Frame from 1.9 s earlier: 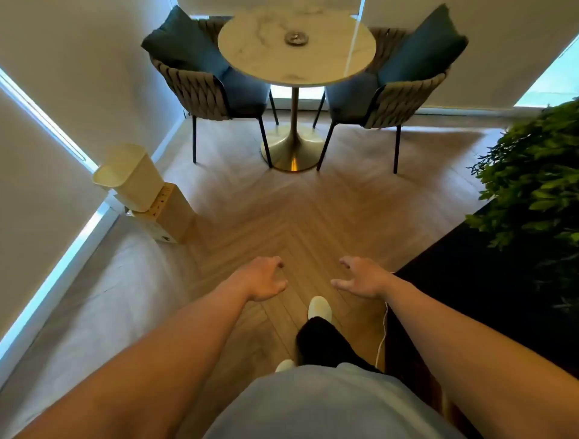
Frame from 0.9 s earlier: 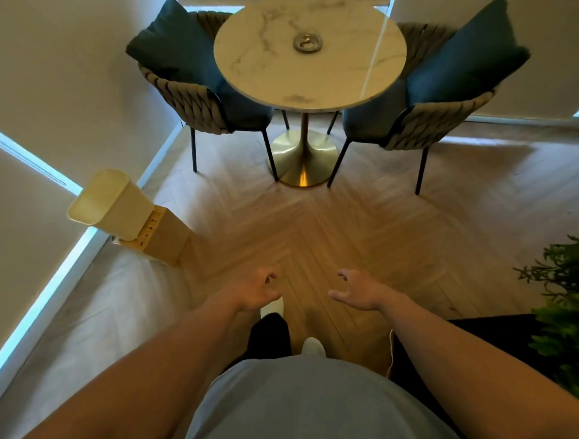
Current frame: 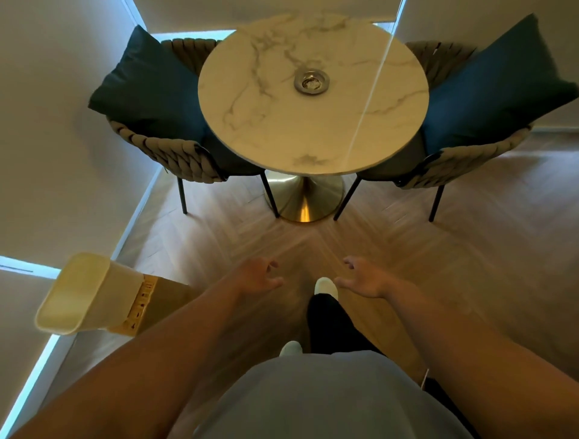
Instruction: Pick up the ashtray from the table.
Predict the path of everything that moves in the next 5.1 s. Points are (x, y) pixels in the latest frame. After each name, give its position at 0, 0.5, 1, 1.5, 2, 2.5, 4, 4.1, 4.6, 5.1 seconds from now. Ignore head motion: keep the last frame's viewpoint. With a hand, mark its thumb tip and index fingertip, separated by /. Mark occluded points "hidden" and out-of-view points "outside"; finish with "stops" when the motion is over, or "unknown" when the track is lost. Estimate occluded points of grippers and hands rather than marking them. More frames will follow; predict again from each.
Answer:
round metal ashtray: (311, 82) (311, 82) (311, 82) (311, 82) (311, 82) (311, 82) (312, 82) (311, 82) (310, 84) (305, 100)
left hand: (282, 279)/(277, 264) (309, 206)/(300, 198) (309, 152)/(305, 148) (301, 115)/(294, 116) (309, 95)/(296, 92) (306, 89)/(294, 67) (313, 92)/(297, 73) (313, 94)/(297, 73) (308, 99)/(294, 73) (300, 113)/(295, 90)
right hand: (334, 281)/(344, 258) (342, 207)/(347, 195) (337, 154)/(344, 145) (317, 117)/(327, 114) (325, 93)/(329, 88) (319, 93)/(329, 69) (315, 96)/(324, 71) (316, 96)/(325, 70) (314, 100)/(324, 71) (306, 118)/(322, 90)

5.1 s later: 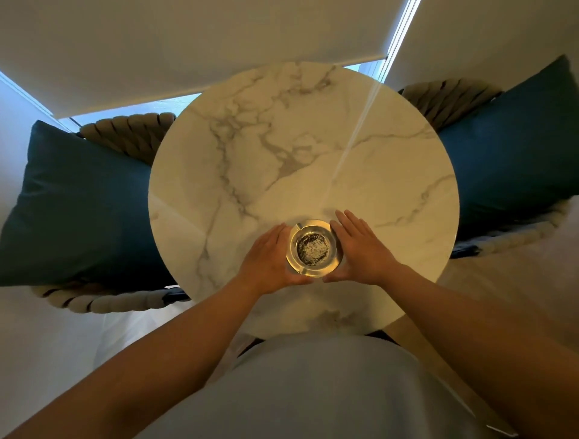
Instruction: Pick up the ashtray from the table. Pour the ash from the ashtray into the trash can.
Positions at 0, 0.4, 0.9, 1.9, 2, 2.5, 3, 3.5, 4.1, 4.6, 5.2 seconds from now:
round metal ashtray: (314, 248) (325, 275) (353, 326) outside outside outside outside outside outside outside outside
left hand: (314, 281)/(294, 229) (328, 312)/(308, 258) (369, 368)/(332, 306) outside outside outside outside outside outside outside outside
right hand: (322, 281)/(332, 220) (333, 311)/(342, 243) (371, 363)/(363, 282) outside outside outside outside outside outside outside outside

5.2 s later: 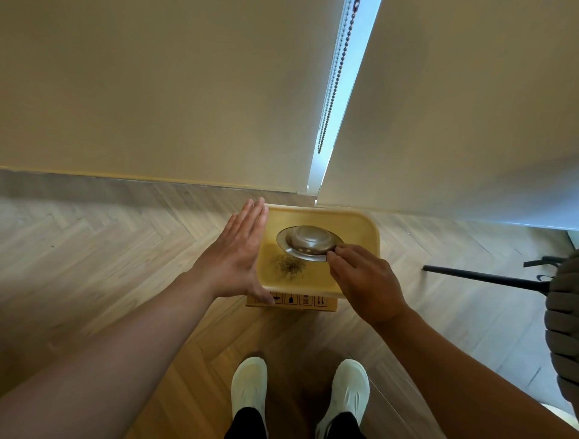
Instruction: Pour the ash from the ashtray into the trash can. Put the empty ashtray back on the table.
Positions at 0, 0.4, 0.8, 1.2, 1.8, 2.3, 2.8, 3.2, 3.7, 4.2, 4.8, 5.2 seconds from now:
round metal ashtray: (309, 243) (314, 244) (320, 251) (314, 253) (307, 250) (310, 248) (337, 292) outside hidden hidden hidden hidden
left hand: (281, 304)/(266, 202) (279, 306)/(271, 204) (295, 283)/(273, 203) (306, 276)/(288, 216) (301, 288)/(285, 222) (309, 287)/(287, 216) (347, 386)/(286, 229) outside/(270, 353) unknown
right hand: (337, 272)/(335, 254) (337, 267)/(336, 260) (345, 258)/(345, 251) (343, 256)/(340, 252) (322, 255)/(324, 222) (318, 292)/(327, 219) (356, 378)/(373, 233) outside/(403, 364) unknown

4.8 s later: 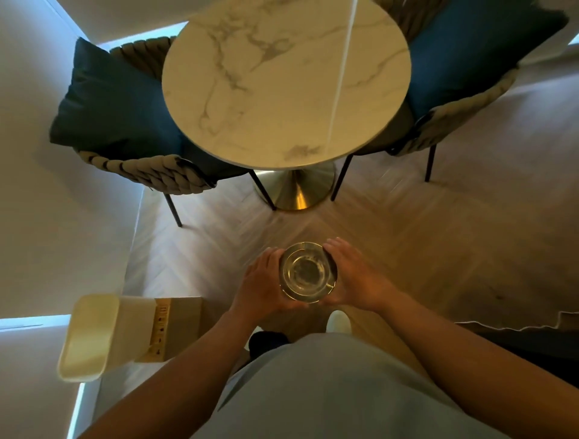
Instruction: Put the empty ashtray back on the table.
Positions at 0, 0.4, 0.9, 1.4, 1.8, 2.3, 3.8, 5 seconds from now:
round metal ashtray: (308, 272) (336, 255) (317, 197) (293, 139) (298, 112) (294, 83) (285, 65) (286, 65)
left hand: (313, 304)/(288, 251) (346, 288)/(317, 235) (322, 223)/(301, 181) (294, 161)/(278, 125) (301, 129)/(283, 103) (296, 100)/(277, 71) (289, 81)/(268, 58) (290, 79)/(267, 59)
right hand: (318, 302)/(324, 240) (347, 287)/(350, 226) (326, 223)/(327, 174) (297, 161)/(306, 123) (305, 136)/(309, 98) (302, 105)/(304, 70) (293, 79)/(295, 47) (295, 78)/(299, 50)

